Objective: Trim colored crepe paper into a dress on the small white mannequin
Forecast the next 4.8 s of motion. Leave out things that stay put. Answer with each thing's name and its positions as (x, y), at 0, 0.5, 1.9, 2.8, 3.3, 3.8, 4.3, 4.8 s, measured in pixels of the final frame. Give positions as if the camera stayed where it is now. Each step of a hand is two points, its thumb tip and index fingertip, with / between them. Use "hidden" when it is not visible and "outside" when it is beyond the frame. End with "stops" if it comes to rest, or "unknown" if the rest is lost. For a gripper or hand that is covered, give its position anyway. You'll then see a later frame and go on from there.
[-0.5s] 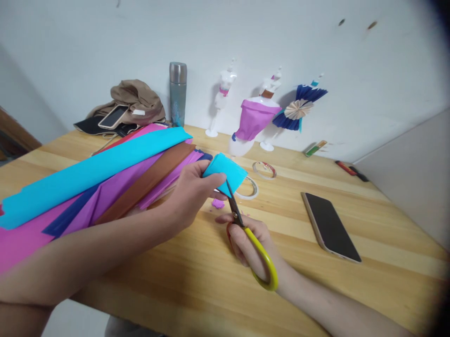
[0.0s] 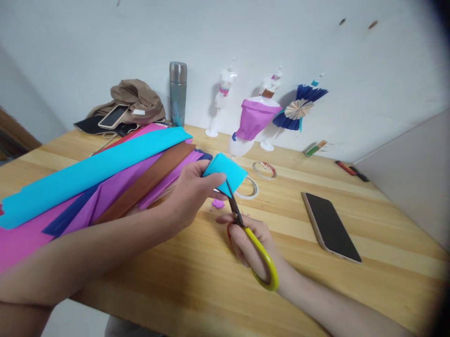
small folded turquoise crepe paper: (227, 174) (228, 174) (231, 180) (231, 182) (230, 183) (230, 183) (230, 183) (226, 177)
left hand: (232, 178)/(225, 183) (231, 176)/(227, 183) (238, 187)/(232, 188) (242, 193)/(236, 201) (241, 193)/(234, 201) (239, 195)/(233, 201) (238, 195)/(234, 201) (235, 189)/(229, 191)

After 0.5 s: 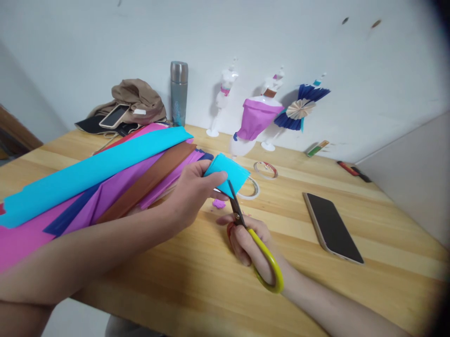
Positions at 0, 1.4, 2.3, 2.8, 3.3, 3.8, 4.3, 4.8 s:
small folded turquoise crepe paper: (229, 174) (233, 180) (232, 183) (232, 183) (232, 183) (232, 184) (227, 178) (228, 180)
scissors with yellow and red handles: (244, 228) (247, 227) (247, 227) (247, 227) (247, 228) (247, 228) (246, 226) (257, 221)
left hand: (233, 176)/(228, 183) (239, 187)/(234, 188) (244, 194)/(238, 202) (243, 193)/(235, 201) (241, 195)/(235, 201) (240, 196)/(235, 201) (237, 189)/(230, 192) (240, 188)/(229, 188)
right hand: (231, 223)/(214, 226) (239, 221)/(218, 223) (241, 221)/(222, 226) (241, 221)/(222, 222) (241, 222)/(220, 220) (239, 221)/(222, 224) (238, 220)/(218, 220) (248, 212)/(227, 210)

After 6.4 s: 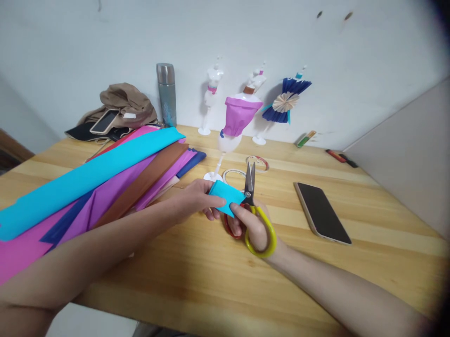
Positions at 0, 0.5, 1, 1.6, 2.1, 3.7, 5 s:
small folded turquoise crepe paper: (227, 198) (221, 179) (220, 179) (237, 194) (237, 206) (251, 189) (250, 194)
scissors with yellow and red handles: (250, 208) (254, 209) (252, 216) (277, 204) (259, 233) (217, 227) (217, 227)
large black smartphone: (322, 213) (322, 213) (322, 213) (322, 213) (322, 213) (309, 203) (313, 200)
left hand: (233, 206)/(224, 205) (225, 188)/(221, 189) (229, 185)/(226, 188) (246, 205)/(240, 207) (228, 213)/(228, 221) (235, 196)/(218, 193) (232, 201)/(216, 194)
right hand: (229, 202)/(238, 230) (237, 206)/(230, 205) (228, 218)/(222, 212) (246, 205)/(234, 205) (210, 220)/(223, 205) (288, 185)/(303, 173) (289, 185)/(305, 183)

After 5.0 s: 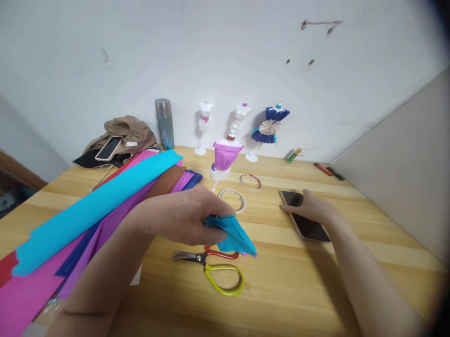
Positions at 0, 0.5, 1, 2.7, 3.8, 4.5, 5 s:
small folded turquoise crepe paper: (233, 235) (233, 235) (235, 228) (226, 186) (233, 186) (239, 188) (240, 201)
scissors with yellow and red handles: (210, 261) (210, 261) (210, 261) (262, 223) (239, 248) (267, 206) (269, 218)
large black smartphone: (304, 216) (323, 224) stops
left hand: (221, 240)/(208, 236) (222, 242)/(212, 241) (223, 233)/(214, 235) (225, 200)/(226, 200) (242, 199)/(239, 191) (250, 202)/(239, 197) (243, 214)/(243, 215)
right hand: (282, 203)/(297, 199) (297, 202)/(312, 200) (234, 231)/(228, 232) (243, 218)/(240, 221) (220, 248)/(228, 240) (248, 211)/(253, 198) (238, 221)/(247, 206)

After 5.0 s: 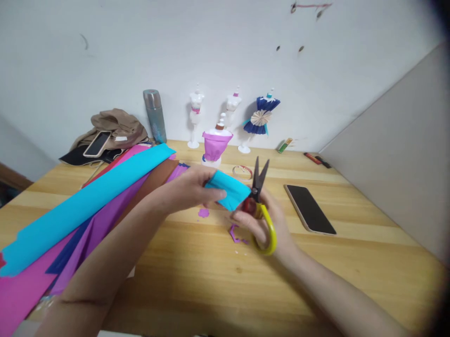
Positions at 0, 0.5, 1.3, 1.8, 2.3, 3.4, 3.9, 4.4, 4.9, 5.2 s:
small folded turquoise crepe paper: (229, 190) (215, 225) (222, 182) (232, 197) (227, 188) (225, 177) (222, 188) (215, 179) (206, 169) (189, 155)
scissors with yellow and red handles: (256, 204) (209, 247) (198, 245) (198, 245) (198, 245) (198, 245) (198, 245) (198, 245) (192, 254) (219, 229)
left hand: (231, 202)/(232, 203) (197, 219)/(198, 233) (219, 191)/(217, 191) (229, 206)/(228, 207) (227, 190)/(229, 188) (231, 186)/(221, 185) (231, 193)/(221, 192) (215, 177)/(213, 178) (207, 164)/(203, 168) (190, 153)/(190, 154)
right hand: (228, 209)/(237, 194) (212, 250)/(202, 229) (212, 229)/(205, 221) (227, 202)/(235, 208) (226, 186)/(233, 189) (227, 176)/(233, 182) (221, 181)/(231, 186) (218, 249)/(213, 241) (214, 256)/(193, 243) (224, 261)/(201, 219)

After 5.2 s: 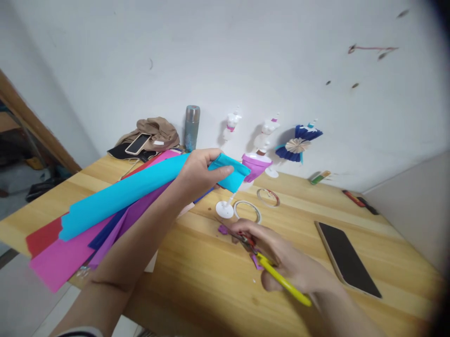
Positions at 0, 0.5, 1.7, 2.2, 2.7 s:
small folded turquoise crepe paper: (231, 172) (230, 171) (237, 185) (233, 174) (233, 173)
scissors with yellow and red handles: (254, 250) (251, 235) (285, 219) (259, 238) (254, 229)
left hand: (232, 170)/(232, 172) (232, 168)/(231, 170) (237, 184)/(234, 188) (236, 172)/(234, 173) (234, 172)/(233, 175)
right hand: (248, 284)/(228, 235) (235, 244)/(230, 231) (259, 221)/(253, 210) (238, 243)/(242, 240) (235, 230)/(231, 222)

